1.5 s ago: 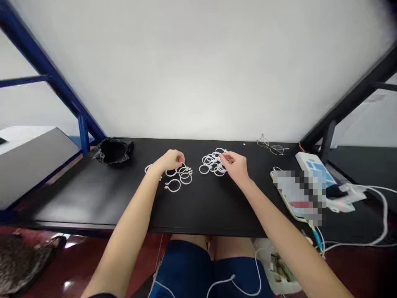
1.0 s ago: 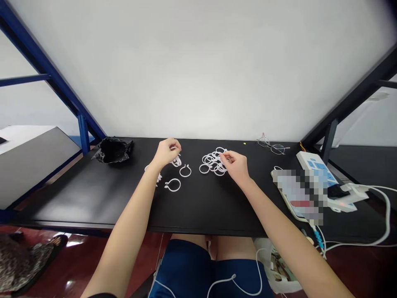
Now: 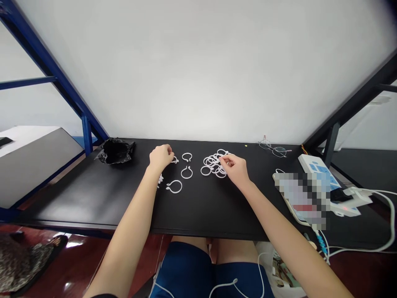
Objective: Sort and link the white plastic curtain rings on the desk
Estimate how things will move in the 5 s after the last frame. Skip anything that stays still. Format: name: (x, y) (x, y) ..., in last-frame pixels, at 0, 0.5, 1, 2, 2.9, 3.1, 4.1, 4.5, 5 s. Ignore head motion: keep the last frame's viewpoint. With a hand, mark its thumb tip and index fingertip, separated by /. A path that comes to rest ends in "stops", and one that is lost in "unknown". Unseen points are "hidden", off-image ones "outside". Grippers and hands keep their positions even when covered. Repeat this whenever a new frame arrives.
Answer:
white plastic curtain ring: (173, 160) (178, 156) (180, 158) (180, 158) (180, 158) (180, 158) (182, 159) (184, 161) (189, 162)
white plastic curtain ring: (172, 159) (174, 156) (177, 154) (205, 165) (204, 168) (205, 167) hidden hidden hidden
left hand: (170, 154)/(171, 154) (178, 151)/(178, 146) (182, 150)/(184, 143) (209, 160)/(207, 169) (207, 160)/(201, 171) (208, 162)/(203, 172) (183, 159)/(185, 156) (177, 160)/(182, 157) (187, 156)/(187, 157)
right hand: (221, 159)/(221, 163) (220, 159)/(221, 163) (219, 159)/(220, 163) (207, 170)/(206, 171) (205, 172)/(205, 175) (205, 173)/(205, 172) (229, 156)/(229, 159) stops

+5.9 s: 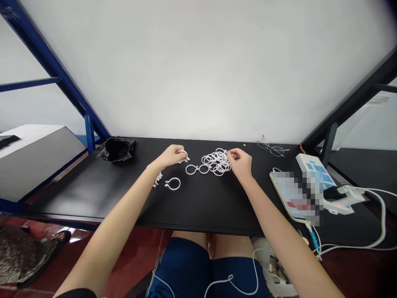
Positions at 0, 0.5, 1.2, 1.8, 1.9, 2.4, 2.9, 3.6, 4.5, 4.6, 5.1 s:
white plastic curtain ring: (191, 170) (191, 165) (199, 162) (196, 162) (194, 164) (191, 165) (190, 166) (198, 162) hidden hidden hidden
left hand: (185, 156)/(182, 158) (192, 166)/(191, 165) (199, 160)/(206, 158) (198, 150)/(204, 161) (193, 150)/(200, 163) (185, 150)/(197, 163) (183, 151)/(194, 164) (194, 150)/(202, 162) (177, 159)/(181, 156) (176, 159)/(179, 156) (183, 153)/(186, 152)
right hand: (229, 153)/(228, 155) (225, 155)/(223, 157) (202, 168)/(204, 169) (202, 169)/(201, 174) (199, 173)/(199, 176) (197, 175)/(196, 178) (196, 175)/(194, 179) (203, 168)/(203, 168) (223, 159)/(222, 159) (222, 158)/(221, 158) (219, 156)/(218, 156)

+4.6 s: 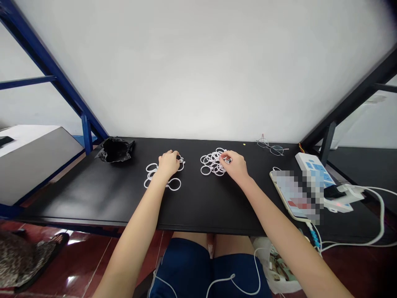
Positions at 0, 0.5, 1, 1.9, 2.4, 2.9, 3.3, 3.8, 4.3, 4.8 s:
white plastic curtain ring: (178, 157) (185, 152) (203, 163) (196, 167) (203, 159) (203, 160) (203, 160) hidden hidden hidden
white plastic curtain ring: (180, 166) (180, 166) (180, 166) (180, 166) (180, 166) (182, 166) (186, 166) (199, 166) stops
left hand: (175, 160)/(179, 156) (182, 153)/(186, 152) (202, 155)/(204, 160) (194, 153)/(195, 169) (197, 151)/(202, 155) (182, 160)/(181, 162) (181, 164)/(185, 163) (201, 165)/(204, 164) (207, 172)/(209, 163) (206, 172)/(208, 163)
right hand: (222, 158)/(221, 158) (220, 156)/(219, 156) (205, 169)/(201, 168) (198, 175)/(200, 184) (208, 164)/(208, 169) (216, 162)/(222, 168) (215, 159)/(224, 170) (205, 168)/(204, 169) (207, 166)/(206, 166) (207, 165)/(206, 168)

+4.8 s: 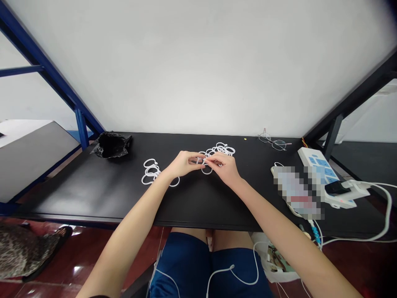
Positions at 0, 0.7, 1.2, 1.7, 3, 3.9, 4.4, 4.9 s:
white plastic curtain ring: (174, 181) (174, 181) (176, 180) (204, 155) (206, 165) stops
left hand: (205, 168)/(207, 159) (188, 162)/(197, 154) (175, 177)/(183, 174) (204, 152)/(199, 154) (209, 161)/(210, 166) (211, 167)/(211, 168) (205, 162)/(209, 160) (204, 162)/(209, 164)
right hand: (206, 161)/(205, 164) (215, 157)/(213, 158) (216, 155)/(212, 158) (208, 161)/(210, 167) (212, 163)/(211, 174) (214, 166)/(216, 178) (210, 166)/(207, 169) (209, 168)/(207, 171)

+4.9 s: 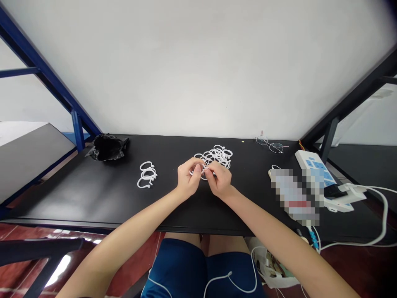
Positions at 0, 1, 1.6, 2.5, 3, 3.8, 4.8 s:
white plastic curtain ring: (197, 171) (195, 168) (193, 164) (192, 164) (194, 162) (194, 166) (195, 168)
small bunch of white curtain rings: (146, 175) (146, 175) (146, 175) (146, 175) (146, 175) (146, 175) (172, 156)
left hand: (200, 165)/(205, 167) (198, 161)/(201, 167) (197, 156)/(200, 164) (199, 160)/(198, 165) (202, 158)/(201, 161) (198, 156)/(197, 155) (180, 157)/(178, 151)
right hand: (205, 172)/(204, 174) (203, 171)/(202, 174) (203, 167)/(200, 165) (200, 166)/(201, 163) (202, 162)/(201, 161) (222, 150)/(220, 148) (220, 151)/(218, 149)

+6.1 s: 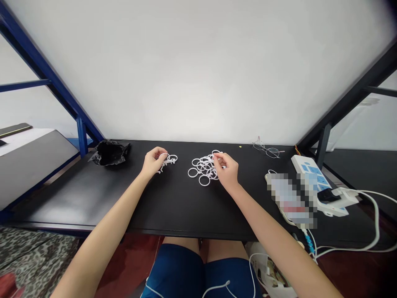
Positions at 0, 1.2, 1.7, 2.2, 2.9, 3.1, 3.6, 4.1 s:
small bunch of white curtain rings: (167, 161) (167, 170) (167, 170) (167, 170) (167, 170) (167, 170) (170, 169) (175, 165)
white plastic curtain ring: hidden (196, 160) (195, 165) (193, 167) (194, 161) stops
left hand: (167, 154)/(167, 154) (197, 155)/(197, 158) (196, 159)/(198, 166) (191, 155)/(195, 170) (190, 152)/(197, 159) (185, 148)/(189, 151) (167, 167)/(173, 161) (174, 163)/(175, 163)
right hand: (215, 158)/(212, 157) (202, 166)/(202, 164) (197, 172)/(197, 173) (195, 174)/(193, 178) (200, 168)/(198, 170) (208, 163)/(206, 165) (210, 161)/(207, 160) (211, 161)/(206, 162)

